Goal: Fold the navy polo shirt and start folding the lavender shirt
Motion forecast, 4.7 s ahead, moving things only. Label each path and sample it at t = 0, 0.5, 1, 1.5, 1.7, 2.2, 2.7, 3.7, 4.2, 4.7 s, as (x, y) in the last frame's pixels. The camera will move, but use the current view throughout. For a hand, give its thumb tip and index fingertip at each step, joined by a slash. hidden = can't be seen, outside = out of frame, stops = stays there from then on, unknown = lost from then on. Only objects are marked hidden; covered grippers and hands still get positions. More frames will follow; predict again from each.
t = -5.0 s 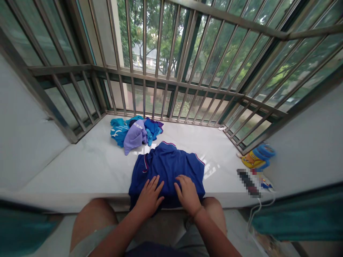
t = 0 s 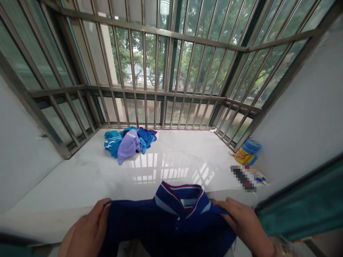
navy polo shirt: (171, 225) (165, 179) (163, 180) (161, 185) (161, 185) (161, 185) (161, 185) (169, 182) (168, 183) (166, 185)
left hand: (108, 205)/(112, 201) (150, 146)/(149, 139) (154, 182)/(152, 172) unknown
right hand: (219, 208)/(213, 204) (179, 143)/(182, 136) (172, 182)/(175, 172) (171, 184)/(173, 174) (170, 187)/(172, 176) (170, 192)/(172, 180) (162, 181)/(166, 172) (162, 184)/(161, 173) (163, 181)/(162, 173) (148, 170)/(151, 167)

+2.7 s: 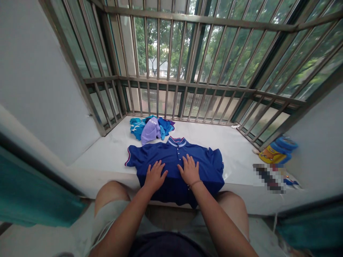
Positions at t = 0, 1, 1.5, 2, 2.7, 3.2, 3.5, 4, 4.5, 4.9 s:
navy polo shirt: (175, 170) (185, 169) (184, 169) (182, 170) (183, 168) (183, 167) (181, 168) (182, 169) (183, 171) (184, 172)
left hand: (164, 169)/(163, 163) (155, 179)/(161, 169) (146, 171)/(149, 169) (147, 174)/(152, 170) (147, 173)/(151, 171) (156, 151)/(154, 151) (151, 145)/(150, 147) (162, 153)/(158, 147) (162, 153)/(157, 147) unknown
right hand: (179, 165)/(183, 159) (179, 168)/(179, 159) (181, 165)/(179, 159) (166, 155)/(169, 152) (159, 146)/(160, 140) (172, 164)/(174, 158) (171, 164)/(174, 157) (173, 164)/(175, 157) (216, 160)/(224, 159) (227, 165)/(234, 168)

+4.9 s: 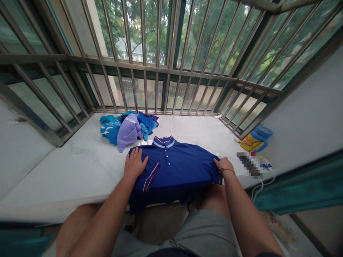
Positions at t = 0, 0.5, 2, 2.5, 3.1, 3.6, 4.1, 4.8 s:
right hand: (214, 158)/(221, 160) (188, 174)/(186, 167) (190, 150)/(191, 145) (200, 147)/(199, 144) (191, 157)/(194, 149) (192, 160)/(195, 153) stops

